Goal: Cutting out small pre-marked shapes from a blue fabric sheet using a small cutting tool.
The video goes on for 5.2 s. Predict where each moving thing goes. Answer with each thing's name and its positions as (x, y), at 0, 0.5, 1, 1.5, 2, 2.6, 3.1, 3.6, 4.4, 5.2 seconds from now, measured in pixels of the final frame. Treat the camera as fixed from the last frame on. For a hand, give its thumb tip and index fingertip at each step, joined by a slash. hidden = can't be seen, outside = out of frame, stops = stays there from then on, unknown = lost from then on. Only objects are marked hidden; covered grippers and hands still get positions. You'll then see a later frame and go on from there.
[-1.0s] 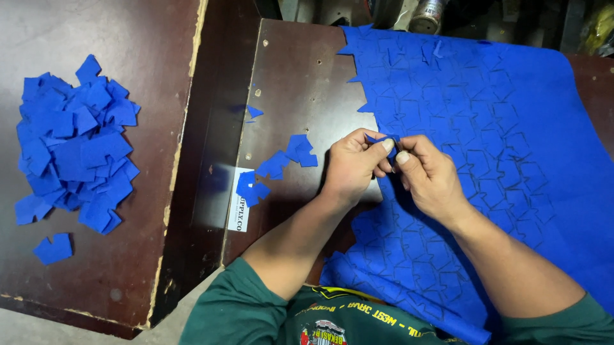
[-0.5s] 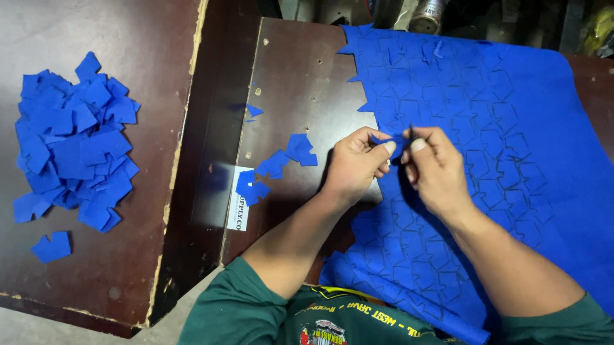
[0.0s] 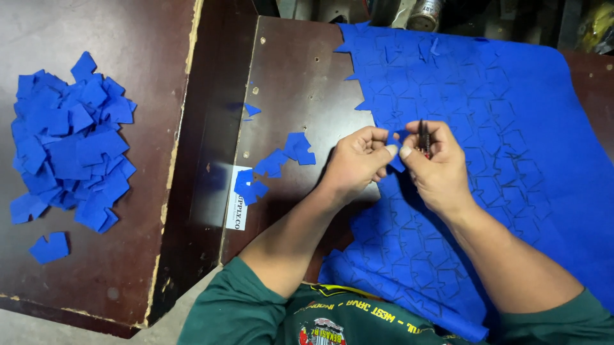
small red-handled thread snips: (424, 142) (413, 162) (395, 153) (397, 155) (396, 156) (396, 157) (397, 153) (399, 150) stops
small blue fabric pentagon piece: (397, 153) (381, 137) (382, 142) (382, 139) (382, 140) (380, 137) (383, 141) (388, 146) stops
left hand: (392, 153)/(393, 142) (374, 135)/(375, 132) (376, 133)/(379, 137) (374, 131)/(379, 137) (377, 134)/(381, 140) (373, 129)/(378, 133) (378, 133)/(382, 138) (383, 138)/(385, 143) stops
right hand: (402, 149)/(411, 127) (414, 143)/(396, 138) (398, 149)/(385, 165) (403, 149)/(387, 161) (396, 150)/(386, 170) (402, 147)/(387, 163) (400, 147)/(390, 166) (401, 148)/(392, 167) (399, 145)/(391, 161) (403, 146)/(393, 159)

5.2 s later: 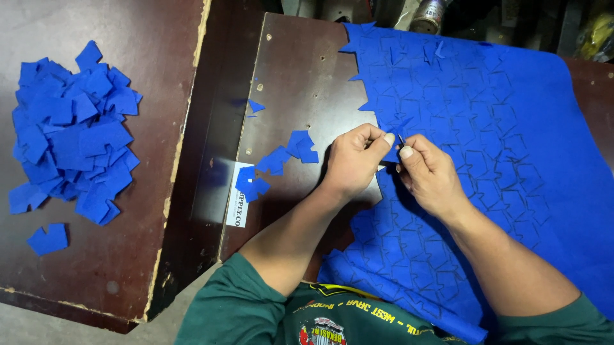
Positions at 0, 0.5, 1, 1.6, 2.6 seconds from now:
small red-handled thread snips: (402, 148) (402, 147) (403, 147) (422, 154) (430, 147)
small blue fabric pentagon piece: (392, 149) (394, 151) (394, 150) (396, 154) (282, 133)
left hand: (389, 139)/(389, 147) (391, 141)/(390, 149) (391, 142)/(387, 149) (391, 142)/(388, 152) (338, 174)/(338, 148)
right hand: (407, 147)/(396, 160) (405, 146)/(394, 157) (406, 147)/(397, 161) (425, 134)/(411, 141) (437, 125)/(423, 113)

